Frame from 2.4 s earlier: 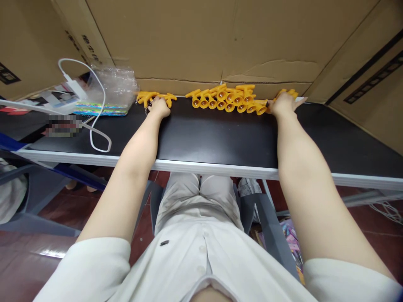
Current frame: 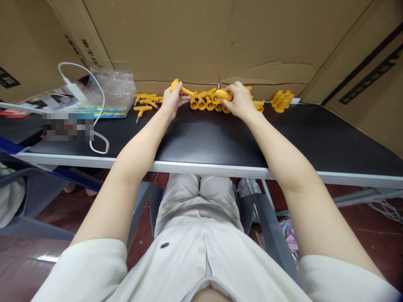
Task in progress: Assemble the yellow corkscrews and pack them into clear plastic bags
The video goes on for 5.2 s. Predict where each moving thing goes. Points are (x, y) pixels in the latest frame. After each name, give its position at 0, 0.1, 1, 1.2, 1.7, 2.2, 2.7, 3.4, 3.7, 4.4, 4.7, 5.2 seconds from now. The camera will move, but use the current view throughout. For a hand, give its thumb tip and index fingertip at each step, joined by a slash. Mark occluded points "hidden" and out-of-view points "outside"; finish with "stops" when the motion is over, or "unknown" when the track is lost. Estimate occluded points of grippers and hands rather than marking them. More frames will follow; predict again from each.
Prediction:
yellow T-handle corkscrew: (179, 87) (184, 88) (194, 93) (194, 102) (196, 108) stops
yellow plastic corkscrew sleeve: (223, 95) (217, 101) (214, 102) (214, 103) (213, 108) stops
left hand: (181, 77)/(182, 88) (183, 72)/(186, 87) (188, 80)/(195, 94) (193, 94)/(195, 95) (191, 113)/(194, 106) stops
right hand: (217, 101)/(218, 93) (212, 107)/(212, 99) (207, 108)/(208, 102) (208, 108)/(210, 102) (207, 114)/(208, 105) (210, 113)/(214, 106) (209, 102)/(217, 104) (209, 107)/(219, 107) (211, 94)/(217, 110) (208, 98)/(217, 106) (210, 110)/(217, 104) (207, 104)/(216, 110)

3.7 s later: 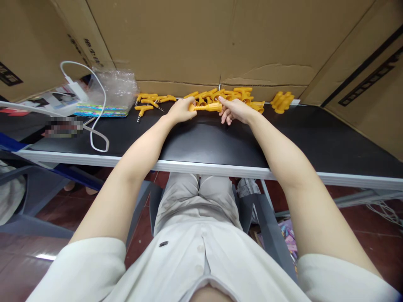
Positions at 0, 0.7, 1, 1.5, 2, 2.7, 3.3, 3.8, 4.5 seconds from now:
left hand: (193, 114)/(196, 108) (192, 113)/(195, 106) (193, 112)/(195, 106) (192, 113)/(194, 108) (194, 116)/(196, 111) (198, 114)/(201, 107) stops
right hand: (212, 94)/(217, 110) (209, 99)/(218, 107) (210, 110)/(217, 104) (208, 104)/(216, 110) (212, 113)/(211, 110) unknown

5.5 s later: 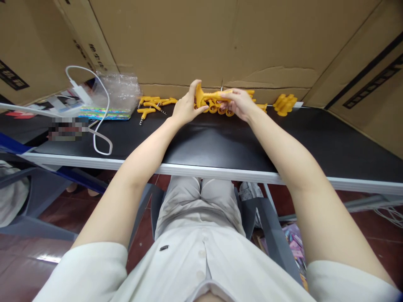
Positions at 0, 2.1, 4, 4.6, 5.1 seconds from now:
yellow T-handle corkscrew: (145, 112) (145, 112) (154, 114) (157, 112) (167, 114)
yellow plastic corkscrew sleeve: hidden hidden (278, 109) (277, 109) (280, 99)
left hand: (202, 109)/(201, 90) (199, 114)/(199, 117) (198, 121)/(179, 119) (159, 115)/(158, 109) (167, 116)/(162, 108)
right hand: (214, 93)/(224, 95) (275, 111)/(285, 99) (279, 114)/(273, 110) (275, 111)/(272, 112) (276, 102)/(274, 100)

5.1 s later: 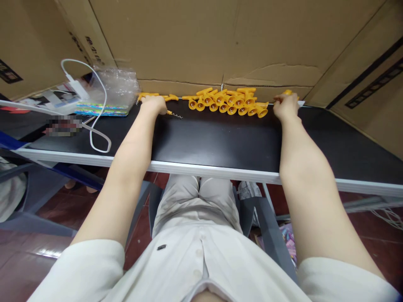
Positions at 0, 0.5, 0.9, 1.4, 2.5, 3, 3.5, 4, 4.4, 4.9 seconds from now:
yellow T-handle corkscrew: (166, 111) (176, 93) (189, 98) (188, 104) (195, 107) stops
yellow plastic corkscrew sleeve: (281, 97) (265, 78) (224, 92) (215, 104) stops
left hand: (166, 113)/(161, 105) (176, 100)/(175, 90) (187, 103)/(186, 101) (183, 108)/(183, 107) (193, 110)/(194, 105) stops
right hand: (277, 100)/(275, 98) (259, 87)/(269, 66) (224, 96)/(219, 89) (213, 107)/(211, 104) (208, 111)/(208, 106) (208, 115)/(216, 105) (213, 95)/(217, 109) (213, 93)/(217, 109) (214, 89)/(217, 113) (211, 109)/(219, 104)

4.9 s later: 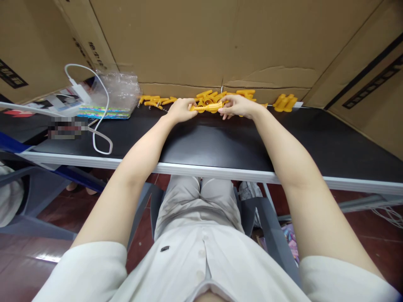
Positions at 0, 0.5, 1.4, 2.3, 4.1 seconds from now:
yellow T-handle corkscrew: (196, 109) (197, 108) (196, 108) (197, 109) (209, 76)
yellow plastic corkscrew sleeve: (213, 107) (214, 108) (214, 109) (213, 109) (222, 77)
left hand: (195, 113)/(196, 109) (195, 113)/(196, 108) (198, 114)/(196, 106) (198, 114)/(195, 107) (182, 106)/(179, 86)
right hand: (212, 111)/(219, 106) (211, 97)/(217, 111) (212, 94)/(216, 114) (212, 105)/(217, 111) (197, 90)/(202, 90)

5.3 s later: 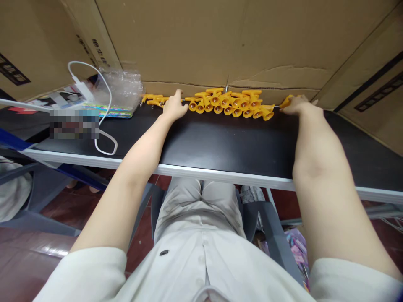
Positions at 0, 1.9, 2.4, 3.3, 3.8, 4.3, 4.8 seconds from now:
yellow T-handle corkscrew: (155, 103) (158, 106) (162, 94) (187, 107) (186, 107) (188, 97) (192, 99)
yellow plastic corkscrew sleeve: (286, 102) hidden (287, 105) (287, 105) (287, 104) (288, 105) (277, 75)
left hand: (188, 108)/(186, 92) (170, 103)/(165, 104) (160, 85)/(160, 88) (192, 114)/(185, 114) (189, 108)/(187, 111) (186, 104)/(186, 98) (189, 105)/(191, 97)

